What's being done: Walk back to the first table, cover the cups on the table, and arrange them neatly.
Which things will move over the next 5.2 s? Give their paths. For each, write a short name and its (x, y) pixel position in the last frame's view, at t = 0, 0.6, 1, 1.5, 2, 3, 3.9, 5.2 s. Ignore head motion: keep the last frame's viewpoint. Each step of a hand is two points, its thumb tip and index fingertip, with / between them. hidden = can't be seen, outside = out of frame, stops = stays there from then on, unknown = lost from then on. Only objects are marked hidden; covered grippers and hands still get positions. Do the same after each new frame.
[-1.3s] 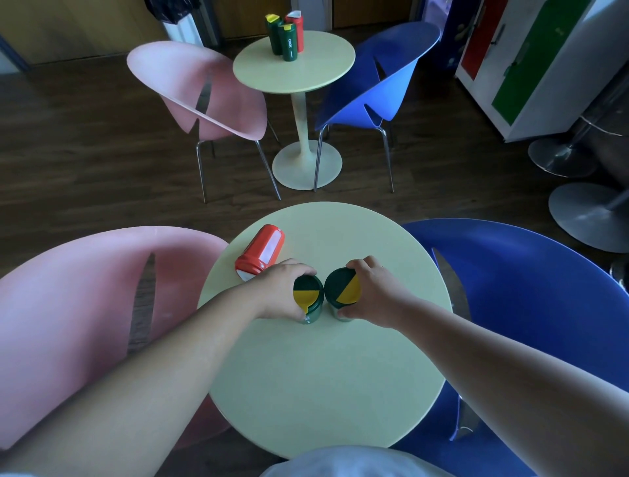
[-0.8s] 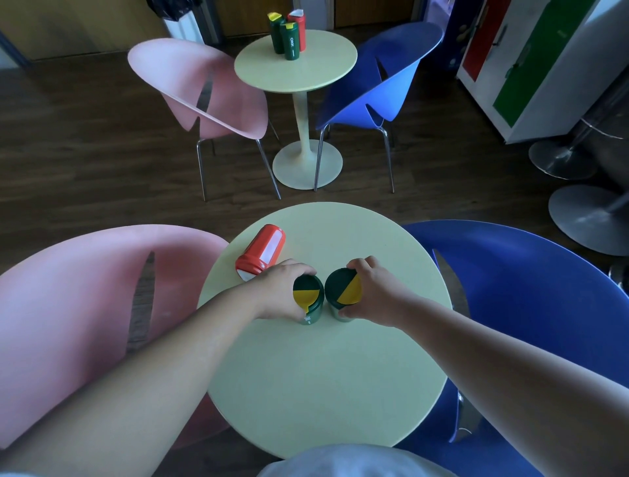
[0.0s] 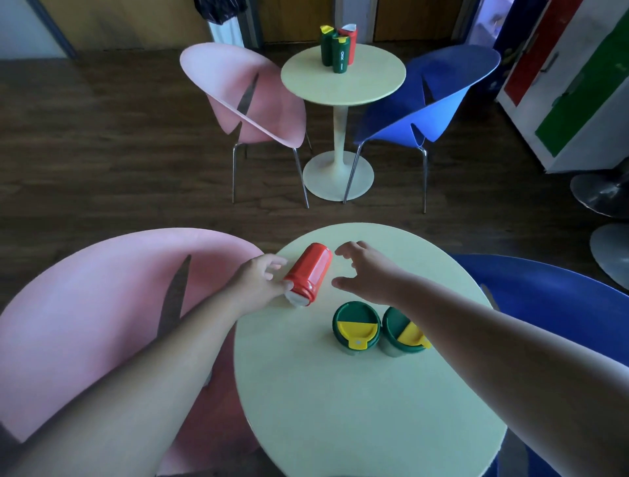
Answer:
red cup with red and white lid: (308, 273) (302, 271) (303, 270) (307, 263) (329, 258) (339, 251) (353, 256) (391, 286)
left hand: (290, 286)/(286, 264) (287, 292)/(287, 270) (287, 293)/(288, 270) (302, 265)/(299, 254) (320, 243)/(320, 242) (329, 254)/(322, 245) (343, 266)/(342, 240) (380, 328)/(366, 286)
right hand: (332, 282)/(338, 252) (303, 283)/(304, 254) (307, 289)/(305, 259) (314, 263)/(311, 247) (345, 250)/(345, 245) (353, 245)/(345, 226) (361, 271)/(365, 235) (400, 296)/(402, 258)

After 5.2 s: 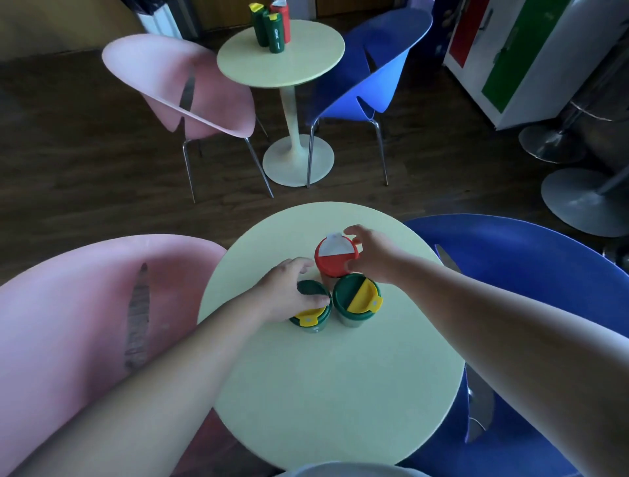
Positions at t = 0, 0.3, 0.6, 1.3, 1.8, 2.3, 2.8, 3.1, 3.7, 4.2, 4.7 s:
green cup with green and yellow lid: (311, 306) (311, 304) (313, 300) (310, 291) stops
left hand: (328, 301)/(314, 263) (323, 329)/(304, 275) (315, 322)/(304, 270) (312, 310)/(302, 263) (318, 308)/(301, 261) (320, 311)/(306, 265) (322, 305)/(307, 262) (322, 307)/(307, 263) (317, 261)/(310, 238) (318, 254)/(320, 242) (318, 247)/(322, 238)
right hand: (346, 268)/(346, 231) (344, 270)/(329, 230) (343, 270)/(326, 231) (339, 271)/(330, 231) (351, 274)/(355, 243) (349, 319)/(360, 270) (355, 315)/(362, 265) (355, 317)/(362, 265) (353, 274)/(365, 248) (352, 255)/(348, 241) (350, 255)/(350, 239)

